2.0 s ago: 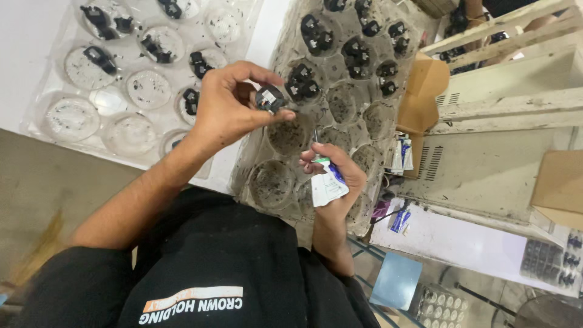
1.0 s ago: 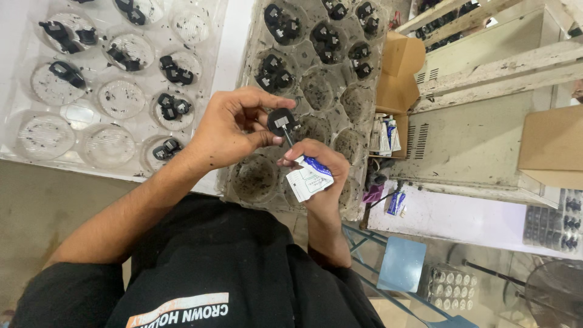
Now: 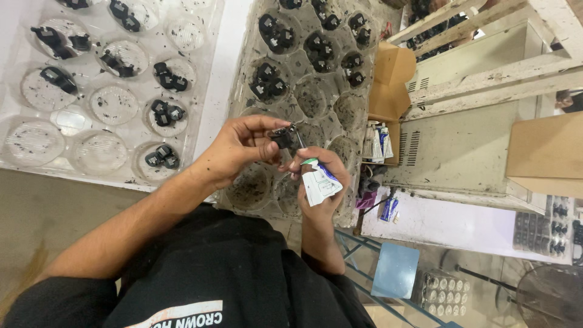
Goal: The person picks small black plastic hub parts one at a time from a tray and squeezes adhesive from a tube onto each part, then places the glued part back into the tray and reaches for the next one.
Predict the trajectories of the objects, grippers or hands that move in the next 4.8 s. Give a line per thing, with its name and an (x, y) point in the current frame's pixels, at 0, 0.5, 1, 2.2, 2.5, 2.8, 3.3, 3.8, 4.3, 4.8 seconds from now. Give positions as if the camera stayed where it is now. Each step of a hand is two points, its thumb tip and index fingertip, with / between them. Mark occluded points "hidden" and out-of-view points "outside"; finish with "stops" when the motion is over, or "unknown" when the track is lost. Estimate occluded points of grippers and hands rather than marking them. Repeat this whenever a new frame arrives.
white and blue adhesive tube: (319, 181) (314, 181) (309, 182) (328, 176) (325, 178) (325, 179) (330, 196) (350, 207) (351, 205) (351, 202)
small black plastic hub part: (284, 138) (285, 147) (279, 148) (253, 119) stops
small black plastic hub part: (68, 86) (68, 86) (68, 86) (68, 86) (68, 85) (67, 84) (137, 79) (325, 164) (347, 167) (351, 166)
left hand: (275, 147)/(286, 127) (277, 154)/(288, 149) (273, 149)/(286, 149) (212, 94)/(211, 81) unknown
right hand: (305, 163)/(303, 152) (297, 167)/(300, 161) (292, 171)/(294, 163) (319, 164)/(315, 156) (316, 168)/(313, 159) (316, 174)/(313, 162) (325, 186)/(324, 175) (340, 199)/(340, 184) (338, 198)/(343, 187) (338, 194)/(347, 186)

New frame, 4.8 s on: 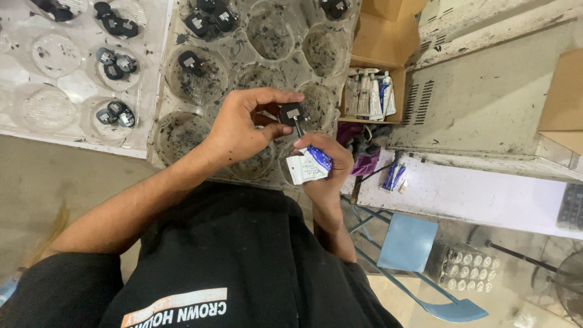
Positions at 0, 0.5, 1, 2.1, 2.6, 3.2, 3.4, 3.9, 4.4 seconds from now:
white and blue adhesive tube: (309, 163) (302, 162) (298, 160) (301, 164) (301, 167) (296, 169) (317, 151) (315, 152) (320, 143)
small black plastic hub part: (291, 114) (283, 111) (278, 113) (271, 131) (269, 134) (264, 133) (225, 90) (206, 89) (210, 88)
left hand: (285, 128)/(300, 99) (281, 125)/(293, 97) (279, 127)/(287, 98) (265, 132)/(280, 127) (263, 132)/(276, 132) (259, 129)/(273, 130) (231, 105)/(228, 79) (204, 99)/(213, 75) (71, 49)/(64, 37)
right hand: (294, 153)/(302, 143) (291, 152)/(296, 144) (285, 149)/(291, 141) (282, 154)/(296, 144) (278, 157)/(295, 147) (279, 154)/(290, 148) (299, 140)/(309, 132) (296, 142)/(309, 133) (309, 142)/(311, 128)

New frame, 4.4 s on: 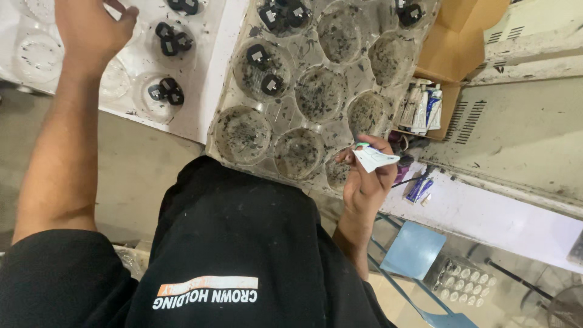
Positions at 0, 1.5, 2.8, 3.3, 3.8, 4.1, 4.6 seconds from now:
white and blue adhesive tube: (372, 157) (350, 194) (337, 194) (333, 193) (342, 189) (359, 194) (358, 192)
small black plastic hub part: (169, 46) (304, 129) (321, 142) (323, 138) (322, 138) (325, 150) (323, 153)
left hand: (137, 22)/(132, 8) (306, 145)/(312, 116) (312, 157)/(328, 130) (316, 156)/(333, 127) (317, 154)/(332, 129) (317, 156)/(331, 140) (317, 157)/(331, 147)
right hand: (361, 154)/(365, 140) (344, 194)/(337, 170) (332, 198)/(325, 178) (328, 194)/(324, 177) (340, 193)/(333, 172) (360, 194)/(346, 168) (354, 191)/(344, 174)

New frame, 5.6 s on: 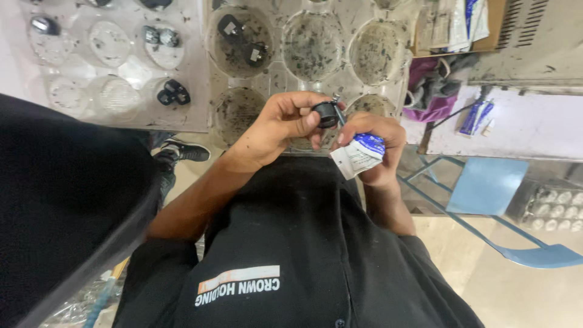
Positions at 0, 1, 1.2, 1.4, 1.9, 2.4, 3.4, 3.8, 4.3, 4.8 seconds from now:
white and blue adhesive tube: (358, 152) (385, 128) (388, 122) (396, 110) (384, 112) (372, 118) (380, 128) (376, 131) (364, 135) (359, 145)
small black plastic hub part: (325, 114) (223, 45) (223, 55) (227, 59) stops
small black plastic hub part: (166, 97) (166, 97) (166, 97) (166, 97) (166, 97) (165, 97) (291, 59) (313, 75) stops
left hand: (317, 118)/(337, 108) (236, 57)/(223, 29) (234, 64)/(212, 46) (241, 66)/(215, 50) (154, 63)/(140, 55) (173, 100)/(160, 85) (300, 79)/(302, 29) (311, 93)/(321, 50) (313, 93)/(321, 54) (316, 95)/(326, 54)
right hand: (360, 163)/(343, 139) (391, 126)/(370, 108) (395, 122)/(375, 99) (395, 109)/(386, 87) (368, 102)/(374, 90) (354, 116)/(359, 104) (356, 116)/(353, 103) (352, 121)/(346, 101) (342, 134)/(342, 109) (348, 163)/(337, 119)

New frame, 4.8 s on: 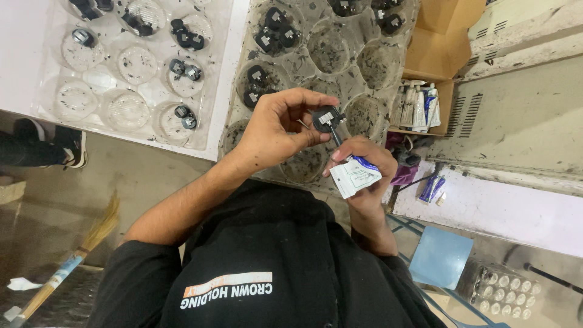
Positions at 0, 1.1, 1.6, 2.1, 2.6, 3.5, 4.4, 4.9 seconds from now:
white and blue adhesive tube: (354, 173) (366, 166) (376, 125) (361, 116) (370, 134) (364, 136) (349, 137) (353, 126)
small black plastic hub part: (325, 118) (324, 124) (317, 126) (285, 119) (284, 122) (292, 130) (294, 127) (295, 125)
left hand: (321, 134)/(335, 105) (323, 139)/(331, 108) (311, 135)/(320, 114) (283, 129)/(290, 110) (283, 131)/(290, 112) (290, 138)/(296, 119) (286, 129)/(301, 118) (288, 127)/(303, 117)
right hand: (346, 184)/(337, 152) (359, 162)/(352, 149) (383, 131)/(357, 111) (359, 122)/(359, 113) (367, 135)/(376, 128) (354, 134)/(362, 128) (337, 132)/(350, 122) (349, 127)/(346, 113)

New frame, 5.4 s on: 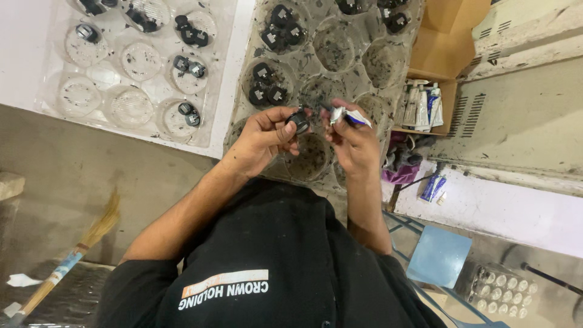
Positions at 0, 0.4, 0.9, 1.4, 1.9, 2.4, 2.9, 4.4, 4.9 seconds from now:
white and blue adhesive tube: (348, 117) (353, 119) (345, 154) (344, 155) (350, 150) (343, 157) (338, 161) (434, 189) (376, 247)
small black plastic hub part: (297, 122) (295, 119) (301, 126) (305, 130) (306, 132) (307, 134) (306, 134) (319, 99) (306, 94)
left hand: (291, 125)/(303, 112) (289, 121)/(302, 111) (295, 128)/(309, 118) (301, 132)/(313, 125) (299, 133)/(312, 125) (301, 136)/(315, 128) (301, 135)/(316, 128) (313, 107)/(321, 89) (296, 104)/(311, 81)
right hand: (339, 120)/(339, 103) (346, 121)/(340, 111) (325, 144)/(335, 135) (326, 138)/(335, 135) (333, 146)/(329, 131) (330, 154)/(329, 138) (324, 153)/(327, 144) (431, 187)/(432, 173) (373, 242)/(374, 234)

